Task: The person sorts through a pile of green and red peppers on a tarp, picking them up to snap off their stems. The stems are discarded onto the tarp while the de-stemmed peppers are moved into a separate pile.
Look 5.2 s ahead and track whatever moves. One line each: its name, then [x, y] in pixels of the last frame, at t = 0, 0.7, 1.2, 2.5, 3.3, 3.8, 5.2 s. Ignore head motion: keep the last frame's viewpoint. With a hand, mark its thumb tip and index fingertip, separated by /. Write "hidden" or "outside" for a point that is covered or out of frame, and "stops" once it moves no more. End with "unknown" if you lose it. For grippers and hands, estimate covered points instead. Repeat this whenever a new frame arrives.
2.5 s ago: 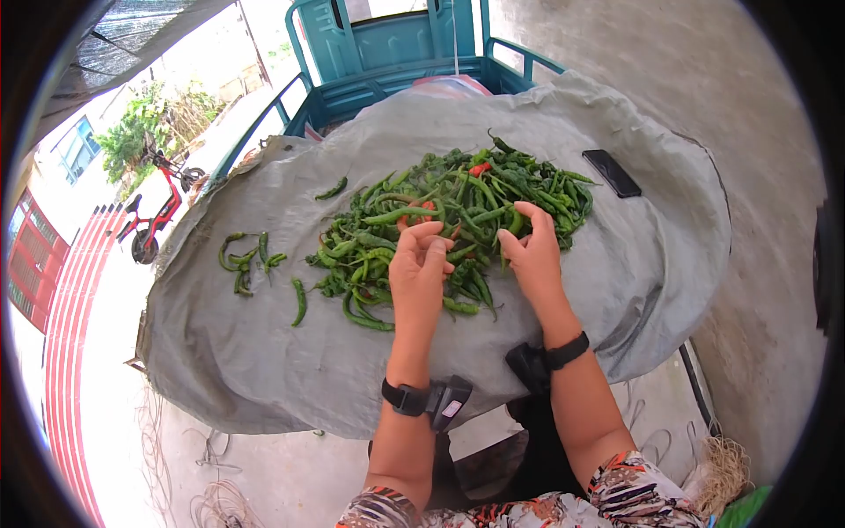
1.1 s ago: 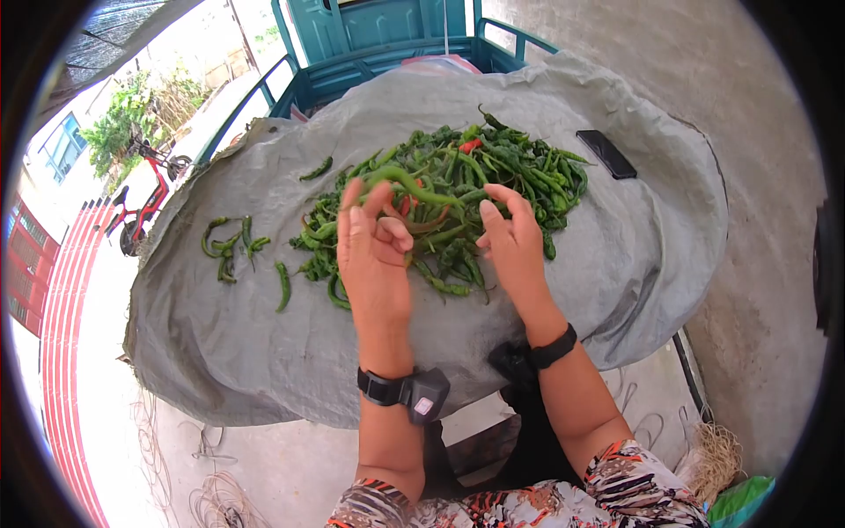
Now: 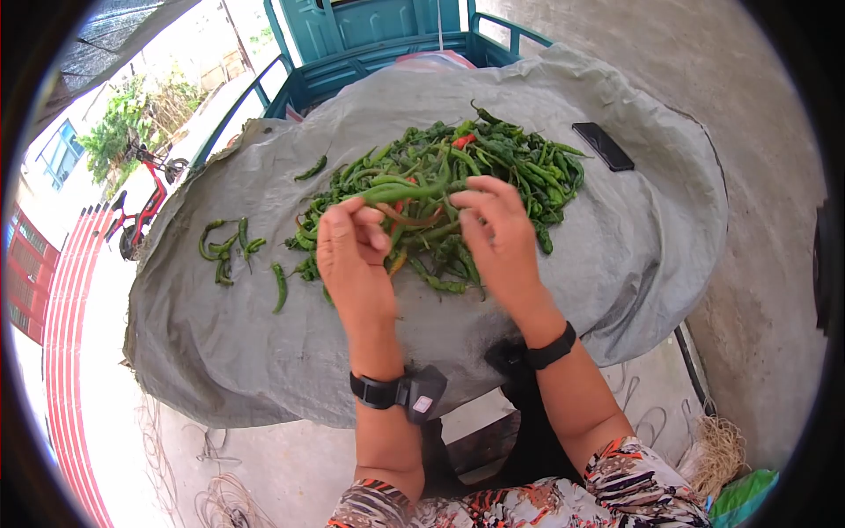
long wavy green pepper: [403, 193] [383, 190] stops
small dark green pepper: hidden hidden [493, 177] [313, 169] stops
yellowish green pepper: hidden hidden hidden [485, 204] [377, 214] hidden hidden
left hand: [334, 212]/[354, 199] [409, 214]/[413, 194] [460, 226]/[476, 237] [433, 209]/[446, 204] [358, 211]/[351, 203] [410, 215]/[418, 204] [401, 215]/[413, 209]
right hand: [466, 220]/[462, 202] [535, 186]/[536, 177] [498, 190]/[479, 183] [492, 223]/[487, 192] [504, 201]/[523, 172] [560, 178]/[541, 183] [509, 192]/[506, 182]

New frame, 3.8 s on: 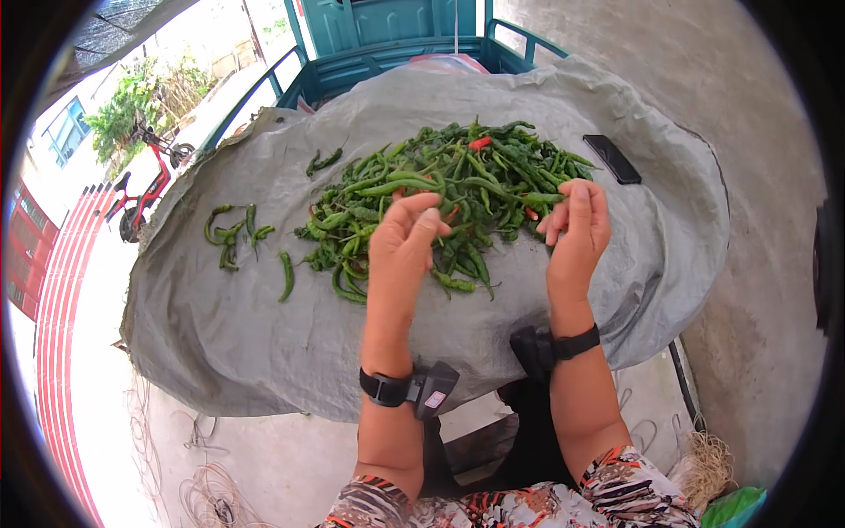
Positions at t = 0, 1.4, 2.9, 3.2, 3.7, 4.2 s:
long light green pepper: hidden [501, 156] [422, 218] hidden hidden hidden
left hand: [431, 210]/[438, 200] [421, 209]/[432, 205] [393, 196]/[408, 196] [427, 198]/[384, 180] [373, 199]/[387, 171] [396, 194]/[404, 168]
right hand: [577, 185]/[559, 189] [527, 195]/[525, 185] [512, 204]/[498, 202] [553, 207]/[559, 201] [541, 241]/[542, 226] [520, 195]/[524, 172]

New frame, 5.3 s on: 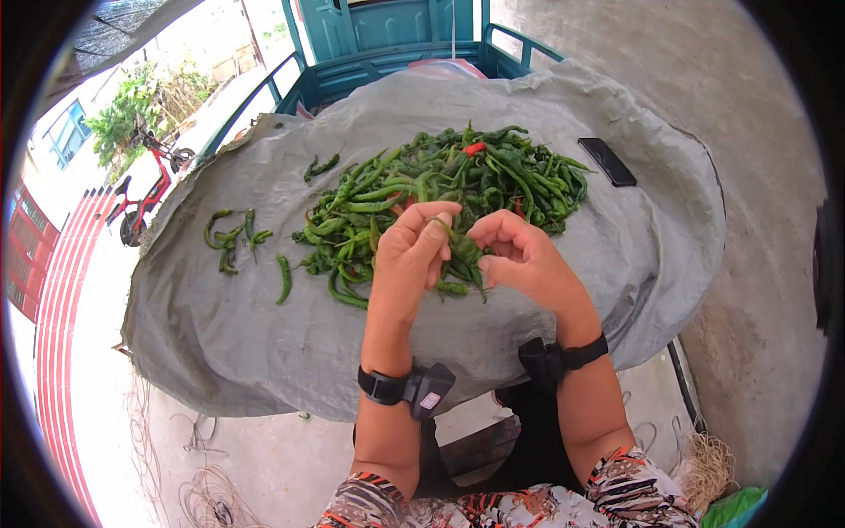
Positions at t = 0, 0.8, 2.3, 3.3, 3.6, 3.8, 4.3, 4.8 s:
round green pepper: hidden hidden hidden [464, 213] [490, 304] [490, 304] [494, 298] [454, 219]
long curved green pepper: hidden hidden hidden [450, 177] [462, 184] [478, 178] [503, 167] hidden
left hand: [438, 215]/[448, 201] [429, 214]/[436, 202] [439, 214]/[447, 205] [401, 201]/[420, 202] [392, 198]/[385, 181] [416, 204]/[403, 181] [496, 308]/[490, 281] [461, 230]/[447, 215]
right hand: [482, 262]/[475, 235] [513, 208]/[516, 190] [531, 211]/[542, 183] [471, 238]/[478, 208] [502, 214]/[493, 206] [522, 205]/[512, 190] [549, 200]/[545, 183] [492, 205]/[484, 193]

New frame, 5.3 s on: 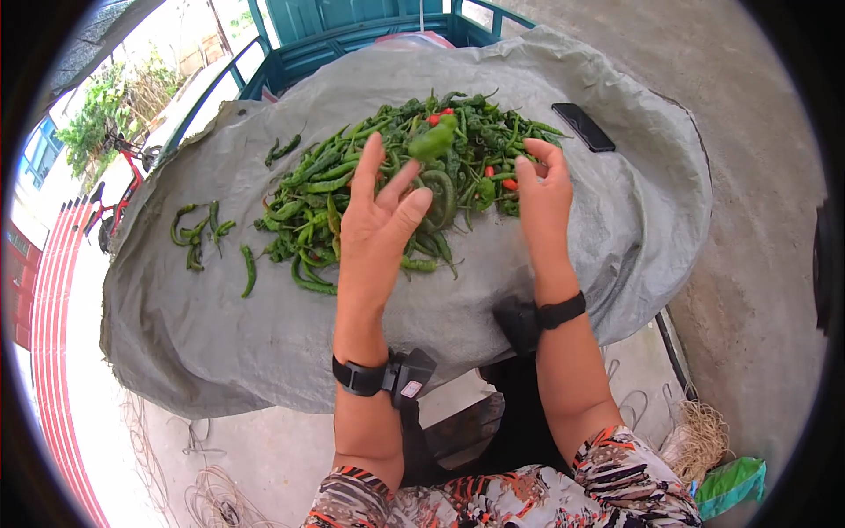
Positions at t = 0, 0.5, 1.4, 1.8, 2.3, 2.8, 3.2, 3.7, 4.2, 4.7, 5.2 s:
slender green pepper: hidden hidden [414, 195] [374, 126] [369, 166] [369, 166] [369, 166] [369, 166] [369, 166] hidden hidden
brownish green pepper: hidden hidden hidden [513, 201] [505, 200] [500, 233] [511, 209] [504, 204] [498, 200] hidden hidden
thin green pepper: hidden hidden hidden hidden hidden hidden [476, 214] [481, 233] stops
left hand: [411, 178]/[396, 145] [428, 193]/[432, 173] [397, 170]/[404, 176] [410, 126]/[366, 129] [485, 165]/[467, 136] [458, 157]/[459, 148] [474, 167]/[472, 147] [474, 170]/[485, 168] [486, 188]/[482, 177] [429, 143]/[404, 129] [475, 187]/[473, 164]
right hand: [514, 163]/[521, 147] [525, 176]/[526, 162] [511, 217]/[516, 192] [507, 209]/[513, 196] [529, 159]/[503, 174] [493, 181]/[473, 205] [507, 165]/[486, 186] [513, 162]/[486, 174] [504, 161]/[472, 162] [521, 167]/[519, 155] [522, 165]/[524, 162]

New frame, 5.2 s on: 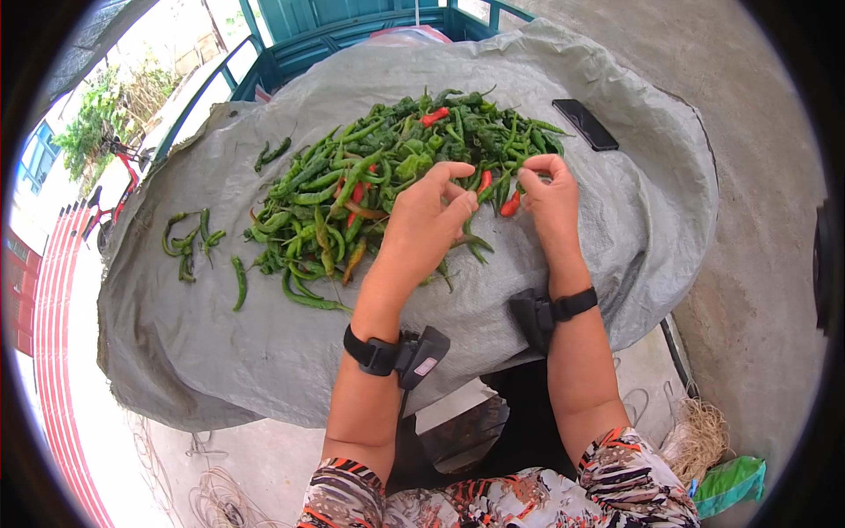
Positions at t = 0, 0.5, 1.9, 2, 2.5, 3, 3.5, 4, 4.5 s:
plump green pepper: hidden [441, 167] [442, 132] [442, 132] hidden hidden hidden hidden hidden
tapered green pepper: hidden hidden hidden hidden hidden [464, 150] [466, 175] [466, 175] hidden
left hand: [471, 196]/[468, 171] [424, 149]/[400, 131] [453, 169]/[445, 154] [461, 173]/[450, 160] [469, 175]/[438, 137] [439, 155]/[416, 135] [430, 177]/[424, 151] [445, 176]/[440, 157] [458, 182]/[454, 166]
right hand: [521, 169]/[524, 165] [505, 171]/[504, 158] [485, 185]/[486, 161] [475, 194]/[473, 169] [517, 167]/[512, 150] [502, 187]/[487, 183] [523, 110]/[533, 107] [516, 112]/[507, 128] [512, 173]/[503, 152]

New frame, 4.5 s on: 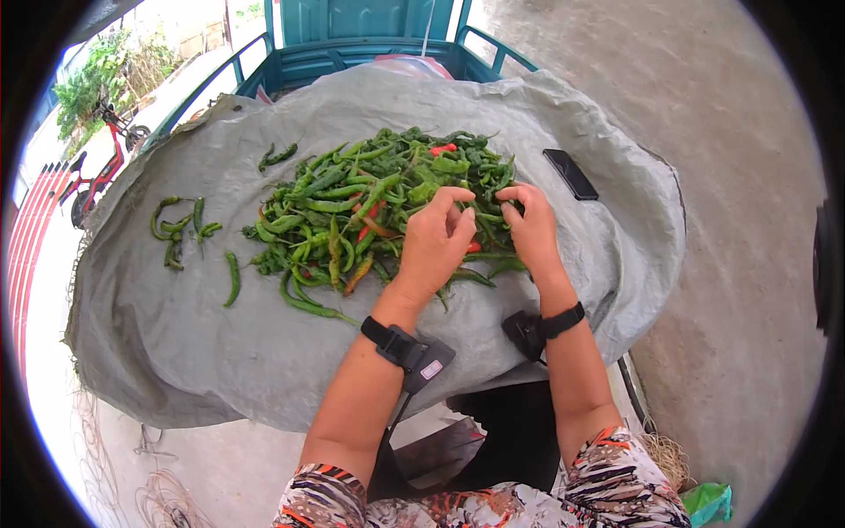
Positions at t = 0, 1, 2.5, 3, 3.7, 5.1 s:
short green pepper: [507, 265] [507, 265] [507, 265] [524, 285] hidden hidden
left hand: [470, 213]/[468, 198] [459, 202]/[448, 190] [481, 199]/[469, 180] [516, 296]/[524, 272] [455, 193]/[442, 175] [466, 206]/[456, 185]
right hand: [509, 211]/[503, 192] [572, 206]/[564, 192] [532, 207]/[528, 190] [591, 202]/[570, 189] [516, 214]/[527, 205] [543, 203]/[548, 183]

